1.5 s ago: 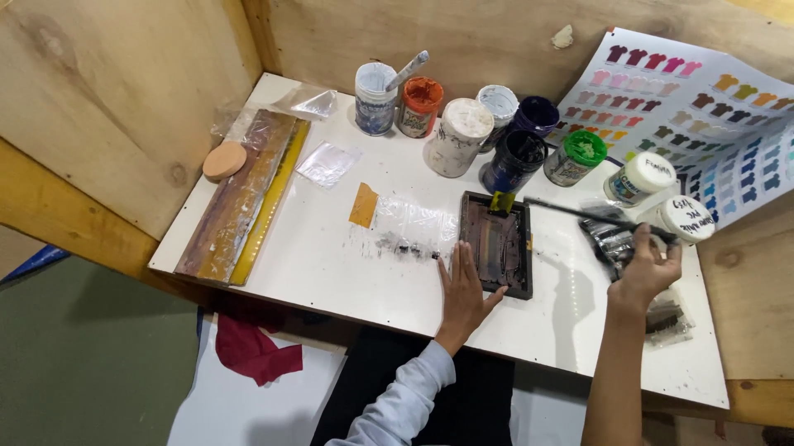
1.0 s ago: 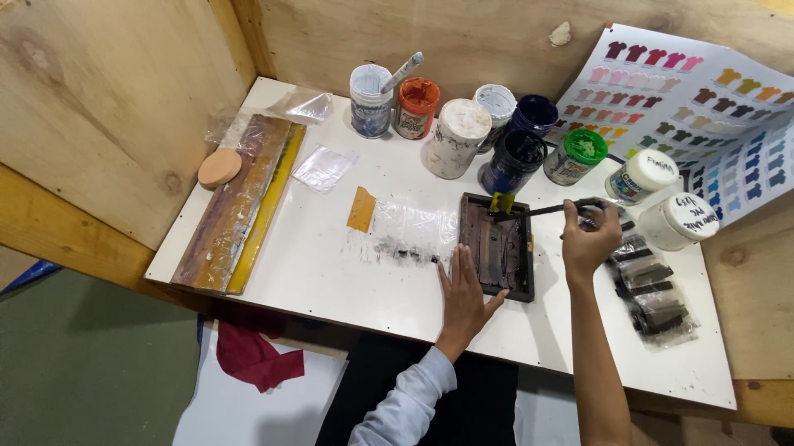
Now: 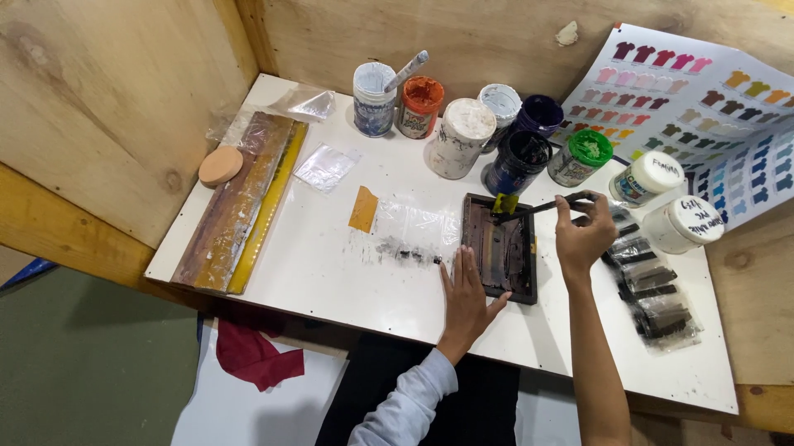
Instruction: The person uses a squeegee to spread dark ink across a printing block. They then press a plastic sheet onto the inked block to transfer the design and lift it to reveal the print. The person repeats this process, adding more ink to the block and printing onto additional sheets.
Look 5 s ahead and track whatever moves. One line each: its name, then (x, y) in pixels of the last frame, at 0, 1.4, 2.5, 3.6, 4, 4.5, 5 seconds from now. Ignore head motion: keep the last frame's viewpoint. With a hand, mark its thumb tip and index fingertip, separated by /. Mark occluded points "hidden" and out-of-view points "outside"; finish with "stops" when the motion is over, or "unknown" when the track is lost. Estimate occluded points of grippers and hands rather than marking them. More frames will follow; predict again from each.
black ink-covered stirring stick: (548, 206) (560, 157) stops
small yellow squeegee: (505, 204) (505, 204) (503, 214) (497, 219) (498, 225) (495, 236) (494, 248)
right hand: (561, 196)/(576, 196) (540, 185)/(565, 172) (508, 220)/(507, 213) (511, 227)/(502, 222) (511, 233)/(501, 228) (511, 243)/(500, 240) (511, 255)/(500, 251)

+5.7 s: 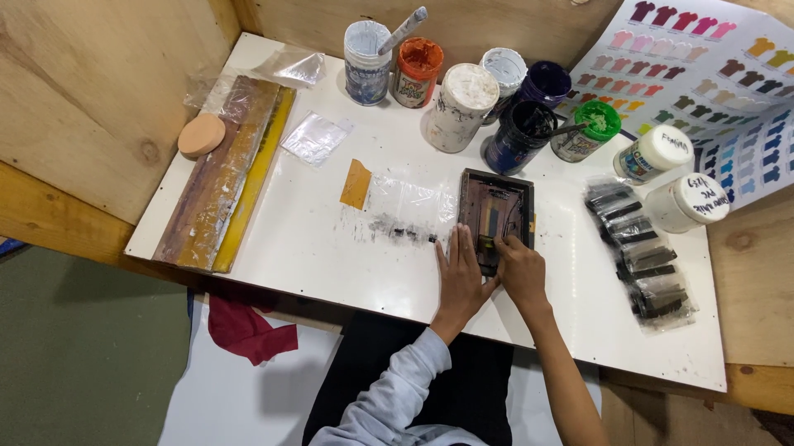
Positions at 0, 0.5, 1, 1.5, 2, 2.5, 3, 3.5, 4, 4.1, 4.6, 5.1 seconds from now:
small yellow squeegee: (490, 245) (488, 256) (501, 214) (503, 185) (499, 182) (499, 184) (499, 187) (495, 196) (493, 209) (493, 212) (490, 234) (488, 251)
right hand: (507, 251)/(495, 245) (503, 259)/(494, 253) (514, 218)/(511, 211) (517, 188)/(512, 179) (514, 186)/(505, 174) (514, 191)/(503, 181) (514, 197)/(502, 186) (514, 208)/(501, 193) (508, 215)/(498, 213) (508, 219)/(498, 216) (507, 239)/(496, 234) (503, 256)/(493, 250)

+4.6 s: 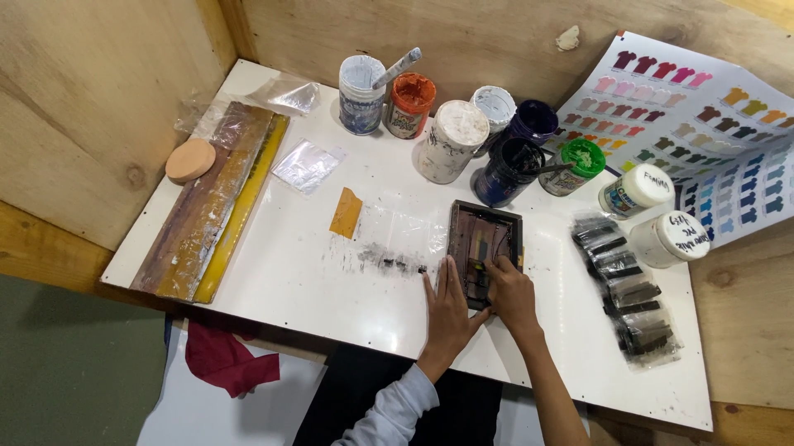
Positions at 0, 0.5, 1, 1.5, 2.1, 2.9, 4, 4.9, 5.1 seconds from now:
small yellow squeegee: (479, 266) (476, 284) (491, 249) (490, 216) stops
left hand: (490, 308)/(454, 261) (486, 311)/(453, 261) (497, 308)/(452, 262) (499, 309)/(452, 261) (497, 308)/(459, 263) (424, 247)/(419, 232) (426, 255)/(425, 248) stops
right hand: (495, 272)/(485, 266) (491, 289)/(481, 283) (501, 254)/(499, 247) (505, 216)/(495, 205) (538, 226)/(542, 218) (526, 230)/(526, 228) (510, 238)/(520, 234) stops

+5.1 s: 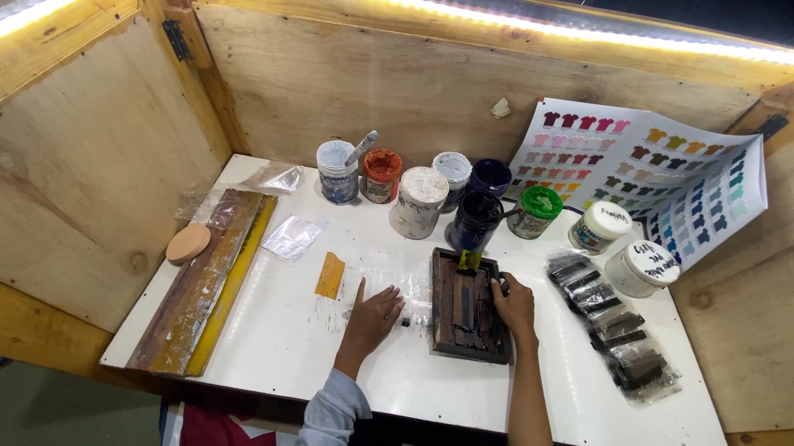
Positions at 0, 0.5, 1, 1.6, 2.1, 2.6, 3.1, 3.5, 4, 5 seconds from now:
small yellow squeegee: (470, 260) (489, 257) (526, 258) (439, 255) (432, 259) stops
small dark printing screen frame: (470, 305) (484, 301) (513, 303) (432, 299) stops
left hand: (405, 303)/(404, 300) (405, 303)/(403, 298) (399, 297)/(401, 281) (396, 294)/(397, 287) (401, 295)/(394, 286) (395, 293)/(391, 282) (348, 236)/(369, 218) (323, 193)/(344, 176) (193, 212)/(207, 198) (224, 219)/(244, 204)
right hand: (494, 281)/(498, 277) (512, 279)/(513, 275) (546, 282)/(548, 282) (462, 271)/(467, 268) (457, 272)/(463, 268) (459, 266)/(476, 247) (441, 335)/(477, 287) (393, 374)/(396, 307) outside/(396, 377) outside/(393, 408)

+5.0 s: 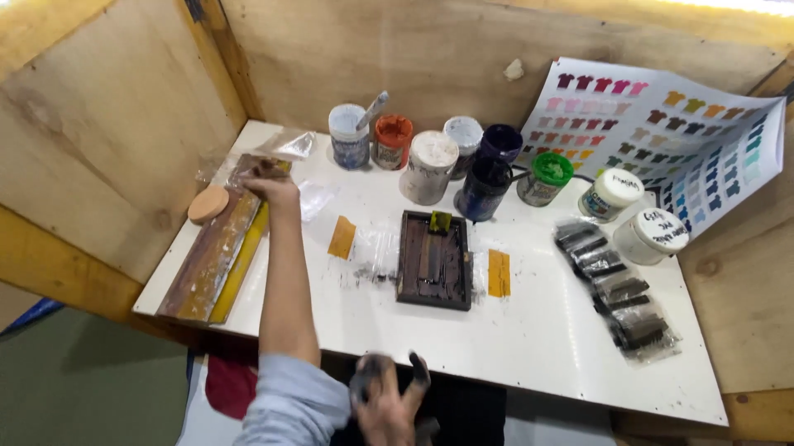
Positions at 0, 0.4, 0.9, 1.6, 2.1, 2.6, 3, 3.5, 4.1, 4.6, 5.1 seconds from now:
small yellow squeegee: (439, 223) (439, 223) (440, 224) (437, 227) (436, 230) (440, 223) (437, 222) (435, 228) (432, 255) (430, 273) (435, 266)
left hand: (240, 180)/(258, 167) (430, 262)/(401, 238) (456, 300)/(413, 248) (455, 304)/(408, 251) (456, 305)/(407, 252) (456, 306)/(405, 252) (454, 305)/(403, 251) (454, 301)/(400, 248) stops
right hand: (422, 388)/(397, 352) (450, 233)/(446, 224) (447, 226)/(446, 215) (441, 226)/(441, 221) (441, 228)/(442, 224) (443, 222)/(446, 218) (443, 224)/(442, 217) (445, 231)/(439, 228) (449, 264)/(436, 255) (450, 282)/(437, 272) (451, 270)/(442, 264)

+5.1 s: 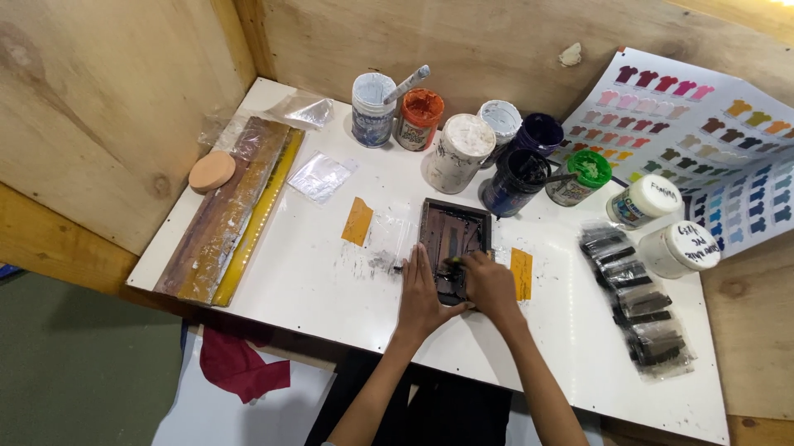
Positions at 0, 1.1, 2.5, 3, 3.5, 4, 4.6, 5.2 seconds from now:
small yellow squeegee: (454, 264) (451, 284) (449, 254) (451, 239) (452, 229) (454, 222) (465, 209) (464, 211)
right hand: (471, 270)/(461, 262) (461, 288)/(457, 274) (456, 255)/(454, 248) (458, 241)/(457, 233) (459, 234)/(458, 225) (461, 226)/(460, 217) (470, 213)/(474, 202) (464, 216)/(464, 207)

